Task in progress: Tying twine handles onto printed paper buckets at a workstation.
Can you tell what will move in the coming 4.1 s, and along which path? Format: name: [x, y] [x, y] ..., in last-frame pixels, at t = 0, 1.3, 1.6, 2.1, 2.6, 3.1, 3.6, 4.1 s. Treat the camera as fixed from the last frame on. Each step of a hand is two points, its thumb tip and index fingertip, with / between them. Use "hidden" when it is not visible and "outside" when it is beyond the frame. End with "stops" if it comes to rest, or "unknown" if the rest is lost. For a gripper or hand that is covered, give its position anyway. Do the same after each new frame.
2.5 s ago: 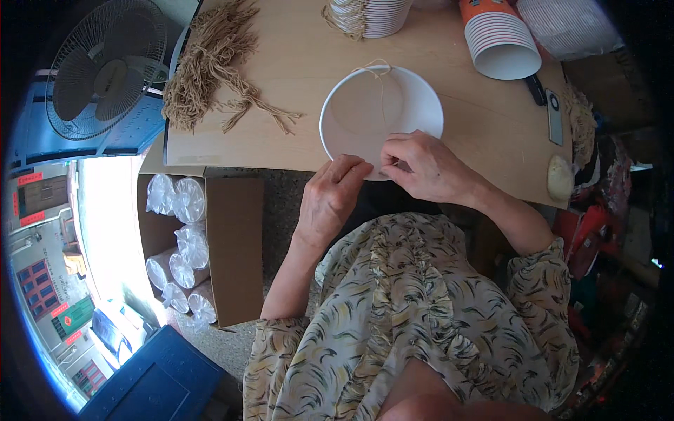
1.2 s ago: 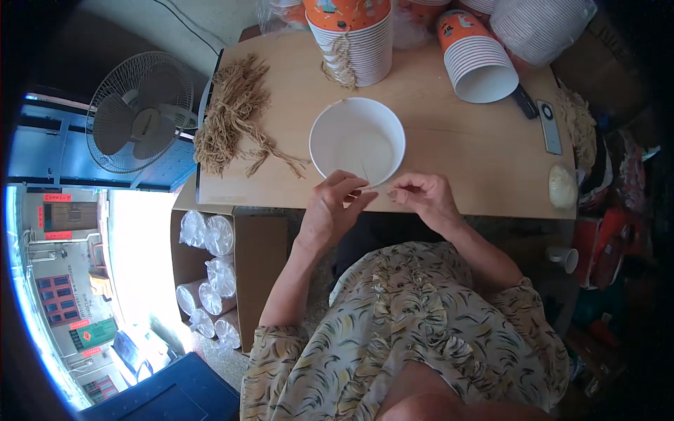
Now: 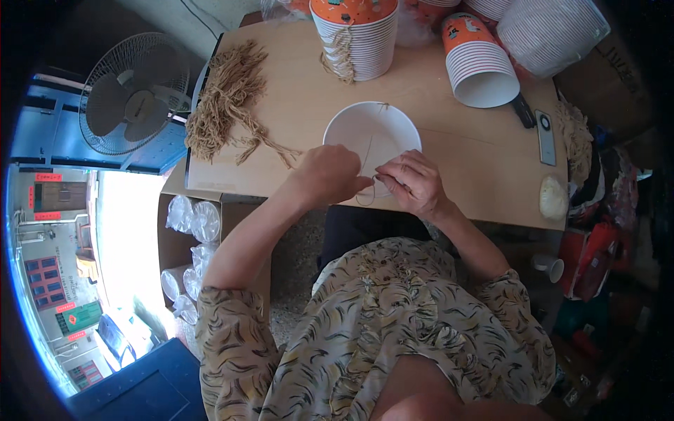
orange printed paper bucket with white inside: [373, 145] [365, 150] [374, 142] [379, 142] [371, 138] [371, 131] [370, 132] [369, 140]
piece of tan twine: [366, 181] [365, 172] [369, 165] [381, 164] [381, 163] [378, 154] [372, 156] [372, 159]
left hand: [364, 183]/[341, 182] [361, 171]/[354, 172] [361, 145]/[363, 151] [374, 162]/[375, 167] [370, 167]/[376, 167] [364, 166]/[367, 161] [363, 167]/[364, 160] [360, 165]/[365, 166]
right hand: [382, 177]/[385, 172] [371, 176]/[376, 173] [377, 179]/[379, 174] [387, 160]/[390, 163] [391, 160]/[393, 162] [382, 153]/[383, 157] [377, 152]/[378, 157] [381, 155]/[384, 158]

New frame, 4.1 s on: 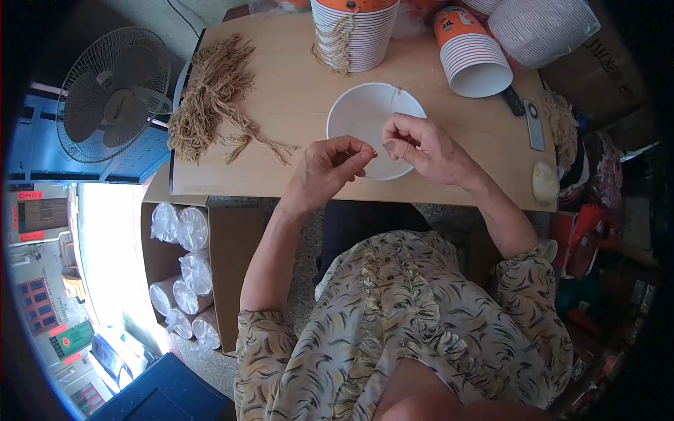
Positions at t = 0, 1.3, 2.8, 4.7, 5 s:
orange printed paper bucket with white inside: [377, 129] [375, 127] [383, 130] [394, 141] [395, 140]
piece of tan twine: [381, 148] [373, 142] stops
left hand: [370, 156]/[372, 156] [364, 156]/[365, 149] [359, 148]/[359, 143] [364, 152]/[363, 147] [365, 151]/[364, 147]
right hand: [391, 144]/[394, 147] [378, 138]/[379, 142] [376, 152]/[375, 143] [379, 153]/[378, 149] [379, 155]/[385, 152]

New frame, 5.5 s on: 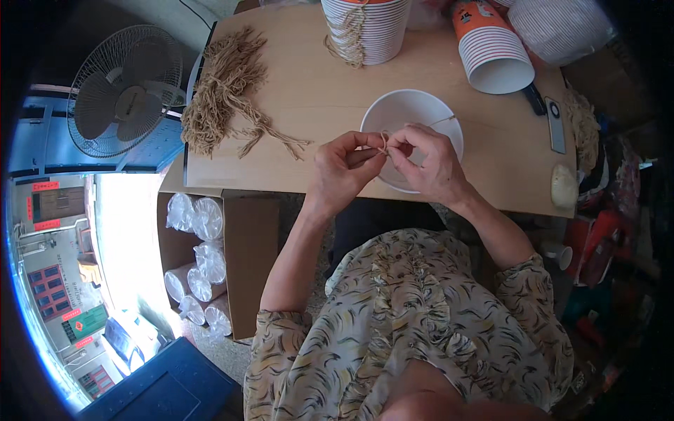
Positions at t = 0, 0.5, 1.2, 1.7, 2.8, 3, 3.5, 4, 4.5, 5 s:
piece of tan twine: [385, 143] [388, 144] [389, 148] [393, 147] [396, 153] stops
right hand: [393, 151]/[398, 147] [396, 153]/[396, 150] [391, 147]/[392, 151] [402, 121]/[397, 133] [402, 142]/[399, 152] [404, 141]/[395, 146] [398, 151]/[394, 149] [397, 151]/[399, 153] [399, 147]/[386, 145] [401, 145]/[398, 149]

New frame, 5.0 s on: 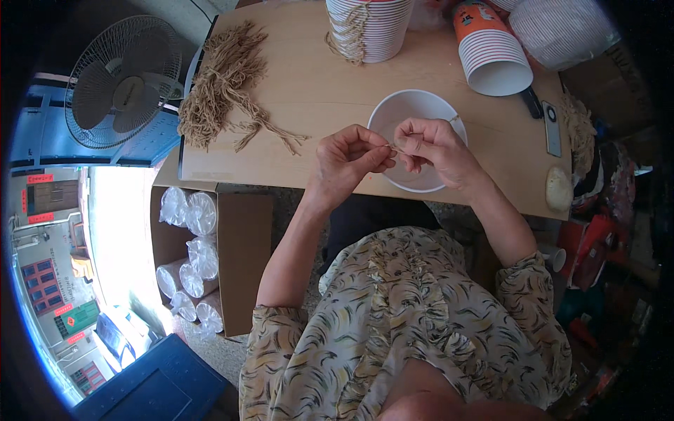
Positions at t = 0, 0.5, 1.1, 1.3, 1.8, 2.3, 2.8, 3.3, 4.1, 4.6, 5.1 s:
orange printed paper bucket with white inside: [417, 139] [417, 140] [420, 140] [421, 141] [422, 140] [419, 148] [419, 127] [409, 100] hidden outside outside
piece of tan twine: [396, 148] [394, 148] [398, 149] [398, 147] [397, 145] [405, 141] [423, 125] [345, 114] outside outside [343, 6]
left hand: [384, 148]/[385, 145] [385, 150]/[384, 147] [386, 150]/[386, 144] [386, 149]/[386, 142] [387, 151]/[386, 138] [390, 153]/[390, 150] [403, 170]/[401, 160] [339, 130]/[354, 125] outside outside outside
right hand: [399, 142]/[397, 145] [397, 143]/[395, 148] [405, 136]/[404, 145] [404, 135]/[402, 146] [403, 135]/[402, 144] [417, 133]/[423, 127] [441, 79]/[444, 81] [503, 105]/[485, 32] unknown

